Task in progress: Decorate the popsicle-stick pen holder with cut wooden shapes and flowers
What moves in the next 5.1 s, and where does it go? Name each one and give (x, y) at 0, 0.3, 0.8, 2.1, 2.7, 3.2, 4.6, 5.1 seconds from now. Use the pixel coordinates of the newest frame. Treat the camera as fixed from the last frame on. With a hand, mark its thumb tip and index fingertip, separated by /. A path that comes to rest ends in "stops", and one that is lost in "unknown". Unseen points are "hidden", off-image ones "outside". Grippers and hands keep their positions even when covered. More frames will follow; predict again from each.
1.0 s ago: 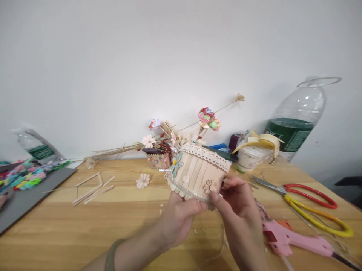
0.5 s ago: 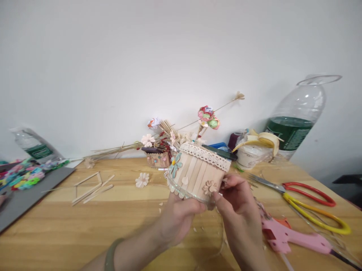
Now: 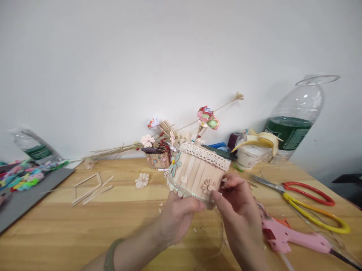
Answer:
popsicle-stick pen holder with lace trim: (198, 174) (198, 174) (199, 176) (199, 174) (201, 175) (203, 178) (214, 174) (216, 175)
small cut wooden stick piece: (223, 183) (224, 182) hidden hidden hidden (265, 185) hidden hidden
left hand: (207, 205)/(204, 162) (208, 205)/(205, 163) (208, 205)/(207, 165) (208, 204)/(206, 164) (202, 201)/(207, 169) (187, 190)/(191, 170) (216, 212)/(233, 188) (218, 213)/(231, 196)
right hand: (215, 186)/(225, 188) (214, 186)/(225, 189) (214, 190)/(226, 189) (213, 188)/(224, 192) (220, 187)/(223, 190) (270, 175)/(260, 186) (215, 196)/(247, 168) (215, 196)/(243, 175)

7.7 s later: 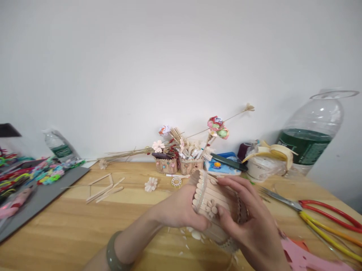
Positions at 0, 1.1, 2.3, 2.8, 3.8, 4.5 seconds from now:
popsicle-stick pen holder with lace trim: (218, 209) (216, 210) (216, 207) (213, 202) (199, 202) (201, 202)
small cut wooden stick piece: hidden hidden hidden (240, 184) (209, 176) hidden
left hand: (206, 228)/(211, 213) (204, 228)/(219, 213) (205, 225)/(221, 212) (201, 219)/(210, 201) (186, 202)/(205, 188) (198, 185)/(206, 180)
right hand: (223, 200)/(217, 182) (220, 203)/(217, 210) (221, 204)/(215, 201) (247, 188)/(243, 194) (214, 185)/(206, 184) (213, 188)/(208, 191)

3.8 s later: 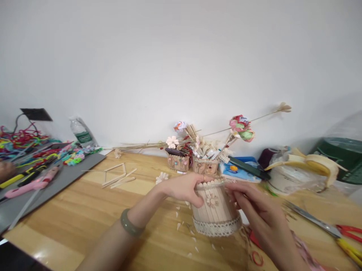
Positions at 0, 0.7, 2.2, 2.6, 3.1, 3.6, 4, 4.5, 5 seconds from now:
left hand: (201, 205)/(223, 193) (215, 188)/(224, 184) (220, 195)/(220, 194) (207, 160)/(201, 173) (213, 192)/(215, 192) (204, 198)/(213, 197) (208, 198)/(212, 198) (214, 178)/(209, 184) (212, 189)/(214, 190)
right hand: (236, 192)/(225, 189) (234, 195)/(227, 197) (209, 227)/(221, 179) (209, 228)/(223, 177) (209, 228)/(223, 177) (212, 227)/(222, 179) (213, 225)/(222, 178) (213, 222)/(223, 176) (213, 221)/(223, 176)

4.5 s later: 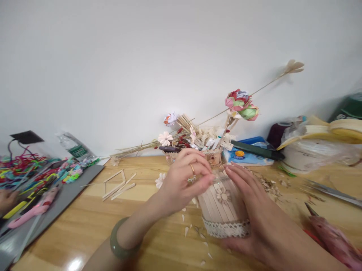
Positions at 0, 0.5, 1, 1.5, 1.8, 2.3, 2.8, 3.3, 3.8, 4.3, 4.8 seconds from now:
left hand: (213, 176)/(209, 184) (214, 188)/(216, 190) (214, 187)/(216, 193) (213, 187)/(216, 193) (213, 188)/(217, 193) (211, 190)/(214, 192) (213, 188)/(214, 192) (213, 189)/(214, 192) (204, 177)/(209, 180) (212, 183)/(206, 166) (224, 212)/(221, 199)
right hand: (223, 224)/(225, 171) (223, 222)/(225, 170) (224, 223)/(225, 172) (225, 224)/(226, 171) (223, 224)/(225, 170) (222, 222)/(224, 171) (224, 222)/(223, 172) (222, 224)/(226, 169) (222, 223)/(228, 167) (222, 225)/(226, 170) (216, 230)/(215, 177)

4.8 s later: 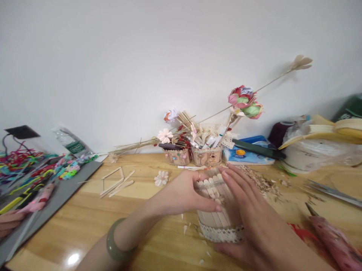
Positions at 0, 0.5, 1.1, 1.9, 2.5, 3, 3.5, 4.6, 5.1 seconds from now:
popsicle-stick pen holder with lace trim: (219, 207) (219, 206) (241, 180) (217, 160) (218, 159) (253, 171) (252, 169) (219, 158) (228, 177)
left hand: (226, 212)/(222, 199) (228, 209)/(221, 199) (207, 172)/(215, 161) (201, 182)/(210, 151) (221, 183)/(200, 151) (240, 222)/(245, 194) (251, 241)/(230, 183) (206, 172)/(209, 162) (226, 201)/(212, 164)
right hand: (216, 230)/(217, 176) (217, 227)/(217, 175) (237, 199)/(295, 153) (279, 176)/(279, 169) (238, 193)/(243, 159) unknown

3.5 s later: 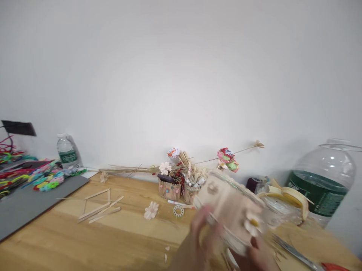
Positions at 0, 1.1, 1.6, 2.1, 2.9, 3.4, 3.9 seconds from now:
popsicle-stick pen holder with lace trim: (229, 212) (206, 199) (212, 220) (205, 231) (206, 227) stops
small cut wooden stick piece: hidden hidden hidden hidden outside outside (242, 253)
left hand: outside/(213, 219) (196, 208)/(198, 199) (208, 238)/(199, 202) (183, 247)/(185, 206) outside outside/(248, 270) (259, 260)/(244, 250)
right hand: (241, 242)/(228, 198) (259, 216)/(258, 227) (289, 220)/(286, 227) (326, 245)/(334, 270) (318, 265)/outside outside (255, 270)/(239, 240)

